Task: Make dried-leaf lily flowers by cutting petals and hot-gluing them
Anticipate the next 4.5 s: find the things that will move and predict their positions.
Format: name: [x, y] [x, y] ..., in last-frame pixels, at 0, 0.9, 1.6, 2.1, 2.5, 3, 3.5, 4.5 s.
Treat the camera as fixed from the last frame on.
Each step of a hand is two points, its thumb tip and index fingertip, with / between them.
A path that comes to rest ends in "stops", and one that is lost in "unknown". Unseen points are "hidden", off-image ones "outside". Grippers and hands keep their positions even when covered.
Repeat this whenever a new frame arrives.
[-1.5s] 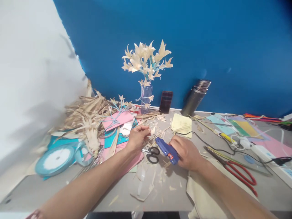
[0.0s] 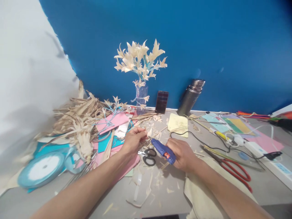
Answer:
blue hot glue gun: [163, 151] [165, 151] [176, 141] [174, 145] [168, 153] [180, 138] [181, 131] [173, 134]
small dried-leaf lily flower: [149, 133] [150, 134] [151, 136] [150, 134] [152, 136] [153, 136] [158, 138] [168, 155]
long thin wooden stick: [199, 155] [199, 155] [199, 155] [199, 155] [199, 155] hidden hidden [180, 147]
left hand: [149, 132]/[144, 132] [150, 133]/[145, 133] [151, 134]/[147, 135] [152, 133]/[147, 134] [152, 134]/[148, 134] [153, 136]/[149, 136] [159, 139]/[155, 141] [170, 153]/[168, 156]
right hand: [165, 153]/[168, 154] [165, 155]/[168, 154] [171, 147]/[174, 146] [174, 150]/[176, 146] [166, 157]/[171, 156] [175, 144]/[179, 145] [175, 138]/[173, 134] [191, 149]/[189, 150]

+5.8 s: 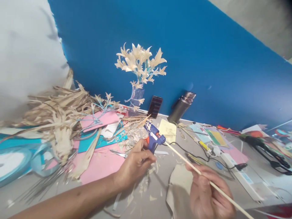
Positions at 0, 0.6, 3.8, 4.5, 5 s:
blue hot glue gun: [154, 137] [155, 137] [185, 134] [169, 126] [185, 132]
long thin wooden stick: [208, 179] [207, 180] [211, 159] [183, 163] [183, 163]
left hand: [150, 158]/[156, 163] [151, 159]/[157, 165] [172, 160]/[178, 159] [174, 144]/[171, 144] [161, 146]/[157, 146]
right hand: [203, 176]/[203, 175] [201, 177]/[201, 176] [215, 164]/[213, 165] [191, 155]/[188, 149] [178, 135]/[172, 132]

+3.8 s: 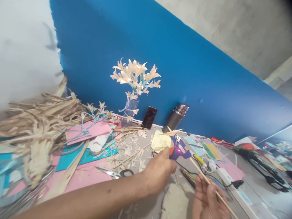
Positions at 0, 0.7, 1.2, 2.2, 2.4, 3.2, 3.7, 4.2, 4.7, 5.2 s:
blue hot glue gun: [179, 149] [163, 140] [179, 147] [178, 151] [174, 155] [166, 162] [168, 161] [168, 161] [166, 158] [168, 154]
small dried-leaf lily flower: hidden hidden hidden hidden hidden hidden hidden hidden [133, 144] [146, 168]
long thin wooden stick: [206, 180] [176, 185] [176, 185] [176, 185] hidden hidden hidden hidden hidden hidden
left hand: [166, 180]/[172, 179] [168, 160]/[165, 160] [154, 163]/[150, 163] [133, 158]/[132, 156] [129, 154]/[125, 152] [128, 151]/[124, 151] [123, 151]/[119, 149] [125, 150]/[126, 151] [132, 145]/[128, 144] [145, 168]/[144, 165]
right hand: [211, 185]/[209, 185] [187, 173]/[183, 166] [172, 150]/[165, 147] [166, 155]/[167, 151] [163, 161]/[163, 158] [156, 173]/[155, 173] [158, 171]/[157, 171] [159, 171]/[157, 171] [157, 168]/[157, 166] [154, 163]/[157, 158]

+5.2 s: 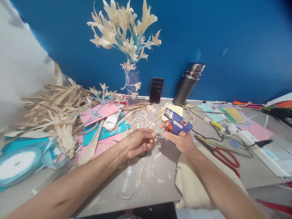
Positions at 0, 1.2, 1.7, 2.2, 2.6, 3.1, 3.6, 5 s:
blue hot glue gun: [177, 122] [174, 130] stops
small dried-leaf lily flower: [156, 137] [145, 120] [145, 122] [145, 120] [146, 121] stops
left hand: [156, 138]/[153, 135] [142, 119]/[138, 120] [144, 121]/[140, 123] [143, 120]/[139, 121] [144, 121]/[140, 122] [146, 121]/[141, 123] [145, 122]/[140, 123] [144, 122]/[138, 123]
right hand: [163, 133]/[166, 128] [169, 136]/[167, 142] [168, 137]/[172, 146] [169, 138]/[173, 146] [170, 136]/[174, 146] [171, 136]/[175, 148] [171, 137]/[175, 151] [171, 136]/[166, 138]

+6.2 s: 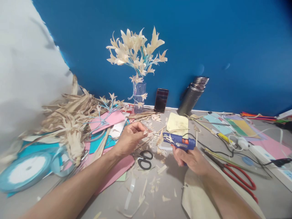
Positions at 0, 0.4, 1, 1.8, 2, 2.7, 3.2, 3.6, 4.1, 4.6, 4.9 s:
blue hot glue gun: [180, 142] [181, 142] [181, 142] [177, 139] [177, 140] [191, 151] stops
small dried-leaf lily flower: [148, 133] [148, 133] [147, 132] [152, 133] [153, 132] [154, 138] [158, 135] stops
left hand: [150, 133]/[143, 134] [151, 134]/[143, 134] [150, 134]/[143, 133] [151, 133]/[144, 132] [151, 133]/[145, 132] [154, 137]/[149, 135] [158, 141]/[158, 141] [160, 142]/[159, 143] [159, 139]/[157, 142] stops
right hand: [176, 149]/[182, 164] [176, 149]/[183, 163] [176, 150]/[182, 162] [178, 146]/[180, 142] [181, 147]/[180, 142] [161, 138]/[155, 138] [161, 133]/[163, 134] [160, 133]/[160, 133] [159, 134]/[159, 133] [159, 137]/[161, 135] [160, 136]/[161, 133]

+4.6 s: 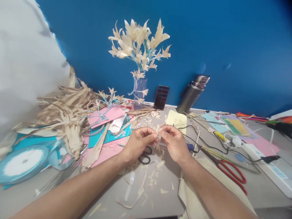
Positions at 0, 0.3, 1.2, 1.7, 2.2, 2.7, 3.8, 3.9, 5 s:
small dried-leaf lily flower: [158, 131] [158, 132] [160, 138] [161, 140] [160, 143] [159, 150] [159, 149] [161, 148] [161, 145]
left hand: [159, 136]/[157, 139] [159, 136]/[156, 138] [158, 138]/[158, 141] [157, 137]/[159, 142] [158, 140]/[159, 145] [157, 149]/[156, 151] [160, 152]/[154, 146] [160, 149]/[157, 146] [160, 148]/[158, 148]
right hand: [160, 133]/[161, 131] [160, 132]/[162, 130] [159, 138]/[162, 137] [159, 140]/[161, 138] [157, 144]/[161, 141] [155, 148]/[159, 147] [157, 152]/[156, 149] [158, 150]/[157, 147] [162, 149]/[160, 144]

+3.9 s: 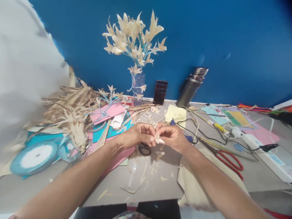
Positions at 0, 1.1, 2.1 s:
small dried-leaf lily flower: [159, 139] [159, 137] [157, 133]
left hand: [158, 140]/[155, 138] [158, 139]/[156, 139] [156, 134]/[155, 135]
right hand: [156, 141]/[156, 138] [159, 140]/[158, 136] [158, 132]/[158, 131]

